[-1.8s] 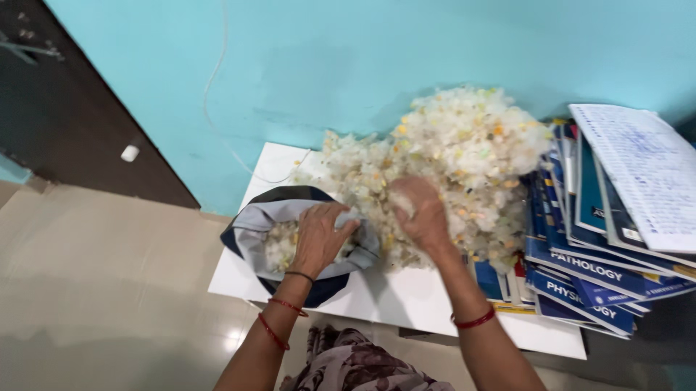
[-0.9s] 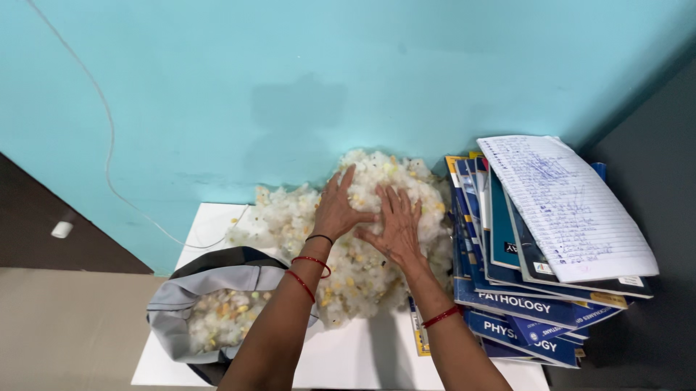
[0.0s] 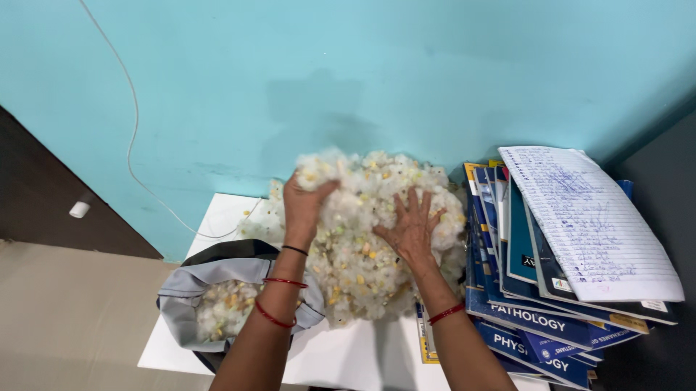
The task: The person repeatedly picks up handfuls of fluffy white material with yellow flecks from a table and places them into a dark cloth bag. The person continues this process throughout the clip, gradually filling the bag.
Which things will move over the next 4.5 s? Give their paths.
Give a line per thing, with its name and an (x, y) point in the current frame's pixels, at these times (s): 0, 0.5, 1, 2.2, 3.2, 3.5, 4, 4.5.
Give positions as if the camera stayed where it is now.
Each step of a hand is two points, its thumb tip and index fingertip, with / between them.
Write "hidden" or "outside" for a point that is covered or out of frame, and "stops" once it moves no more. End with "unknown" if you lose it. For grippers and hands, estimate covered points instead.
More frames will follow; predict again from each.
handful of white stuffing with yellow flecks: (326, 177) (313, 219) (277, 231) (219, 278) (197, 287) (200, 285) (197, 289) (210, 286)
left hand: (338, 184)/(327, 168) (303, 232)/(307, 199) (284, 244)/(275, 189) (224, 292)/(211, 262) (200, 289)/(188, 269) (209, 286)/(196, 267) (198, 284)/(190, 269) (216, 289)/(205, 274)
right hand: (373, 231)/(396, 196) (374, 209)/(397, 172) (293, 262)/(291, 207) (234, 263)/(233, 249) (271, 228)/(276, 222) (210, 281)/(212, 255) (278, 233)/(278, 221) (220, 284)/(219, 270)

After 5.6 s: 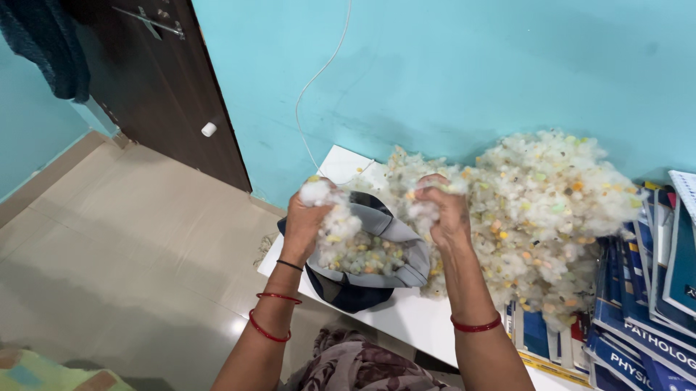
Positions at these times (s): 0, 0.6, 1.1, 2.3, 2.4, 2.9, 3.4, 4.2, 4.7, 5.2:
handful of white stuffing with yellow flecks: (334, 213) (359, 209) (365, 210) (349, 211) (341, 206) (360, 207) (362, 201) (367, 207) (330, 204) (355, 207)
left hand: (334, 204)/(334, 188) (351, 207)/(347, 181) (364, 218)/(363, 201) (359, 214)/(355, 195) (349, 207)/(345, 187) (359, 198)/(348, 179) (349, 191)/(340, 178) (352, 191)/(352, 185) (333, 186)/(333, 184) (347, 186)/(343, 176)
right hand: (419, 195)/(421, 185) (361, 220)/(364, 199) (383, 207)/(389, 195) (414, 191)/(419, 172) (424, 187)/(434, 164) (371, 211)/(375, 198) (388, 207)/(389, 178) (374, 208)/(376, 188) (415, 180)/(414, 177) (355, 216)/(358, 200)

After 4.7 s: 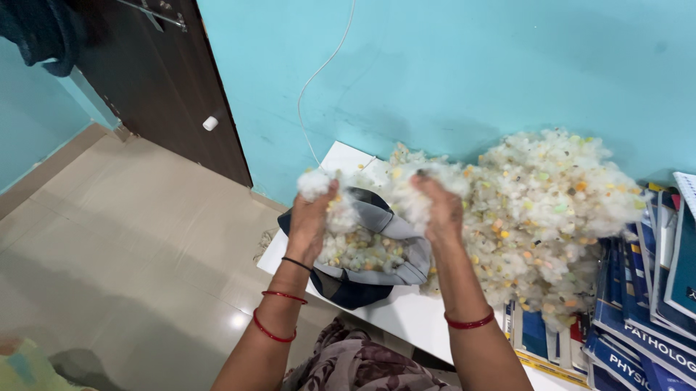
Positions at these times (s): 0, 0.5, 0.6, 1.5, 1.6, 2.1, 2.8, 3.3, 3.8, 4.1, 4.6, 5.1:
handful of white stuffing with yellow flecks: (332, 201) (357, 204) (359, 204) (357, 202) (358, 201) (370, 201) (336, 191) (368, 206) (371, 210) (425, 201) (370, 206) (376, 208)
left hand: (335, 183)/(335, 181) (349, 183)/(345, 173) (354, 193)/(352, 179) (350, 186)/(348, 175) (355, 186)/(353, 176) (352, 190)/(350, 179) (343, 191)/(343, 181) (364, 189)/(368, 184) (369, 205)/(368, 194) (344, 193)/(342, 182) (335, 182)/(352, 180) (359, 202)/(357, 189)
right hand: (417, 178)/(416, 175) (357, 213)/(360, 197) (362, 209)/(365, 201) (354, 214)/(361, 188) (356, 210)/(362, 190) (393, 194)/(393, 182) (411, 185)/(412, 174) (360, 215)/(367, 195) (378, 204)/(382, 199) (415, 189)/(422, 167) (359, 212)/(368, 201) (389, 202)/(386, 193)

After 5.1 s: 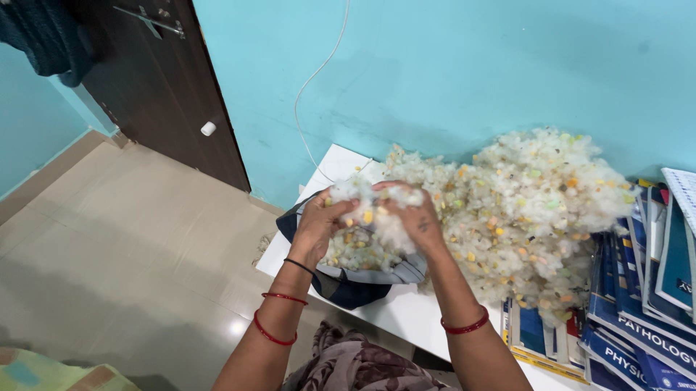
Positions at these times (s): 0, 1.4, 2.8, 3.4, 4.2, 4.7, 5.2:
handful of white stuffing with yellow flecks: (372, 209) (372, 218) (423, 213) (405, 221) (397, 224) (397, 225) (418, 216)
left hand: (355, 202)/(353, 190) (361, 201)/(356, 193) (336, 189)/(338, 187) (370, 207)/(360, 212) (373, 216)/(367, 205) (365, 221)/(351, 164) (348, 197)/(334, 172)
right hand: (385, 202)/(381, 193) (366, 212)/(389, 194) (418, 194)/(418, 195) (406, 196)/(408, 193) (393, 204)/(397, 194) (378, 215)/(375, 195) (415, 196)/(414, 190)

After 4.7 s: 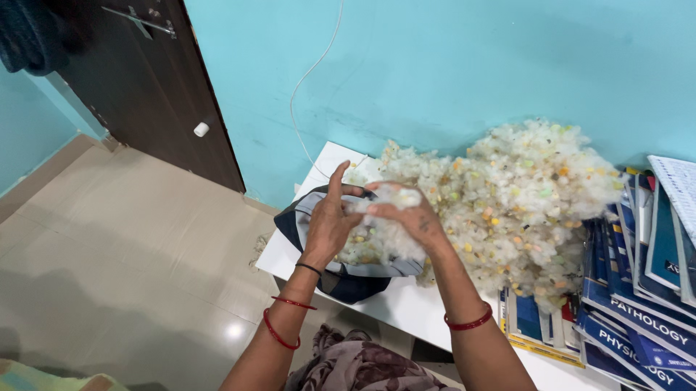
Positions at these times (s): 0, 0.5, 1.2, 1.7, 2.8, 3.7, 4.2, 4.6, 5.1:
handful of white stuffing with yellow flecks: (393, 223) (413, 213) (393, 224) (374, 234) (319, 227) (322, 229) hidden hidden hidden
left hand: (361, 220)/(345, 163) (344, 196)/(329, 171) (329, 190)/(325, 185) (358, 217)/(359, 203) (291, 224)/(283, 217) (287, 229)/(280, 223) (289, 232)/(284, 226) (286, 232)/(280, 226) (293, 229)/(279, 202)
right hand: (374, 213)/(370, 193) (410, 193)/(408, 188) (392, 200)/(384, 194) (375, 207)/(365, 207) (335, 265)/(322, 221) (295, 269)/(294, 229) (308, 262)/(317, 230) (313, 271)/(316, 238) (311, 277)/(327, 230)

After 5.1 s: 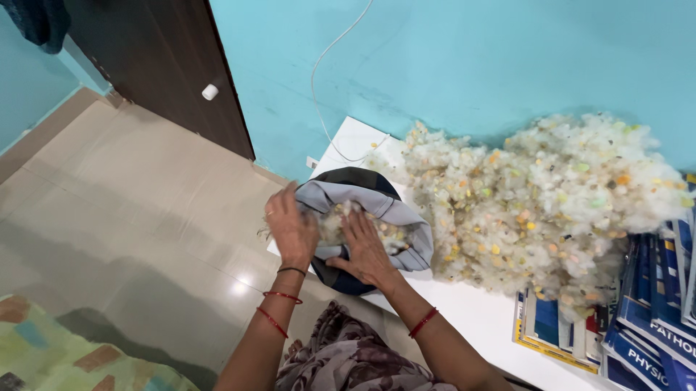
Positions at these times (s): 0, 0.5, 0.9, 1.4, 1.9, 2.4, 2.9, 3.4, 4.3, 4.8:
dark cloth bag with grey lining: (359, 229) (367, 214) (367, 222) (362, 222) (367, 218) (379, 220) stops
handful of white stuffing with yellow flecks: hidden hidden hidden hidden hidden hidden hidden (665, 203) outside outside
left hand: (308, 212)/(294, 183) (322, 176)/(319, 173) (335, 199)/(346, 193) (339, 199)/(347, 166) (405, 205)/(419, 194) (547, 233)/(567, 182) (585, 236)/(628, 169) (567, 236)/(591, 185) outside/(688, 177) (623, 210)/(624, 147)
right hand: (325, 262)/(343, 213) (386, 240)/(373, 228) (382, 255)/(369, 227) (359, 251)/(365, 216) (447, 219)/(447, 203) (614, 211)/(684, 165) (593, 230)/(627, 193) (674, 210)/outside (689, 208)/outside outside

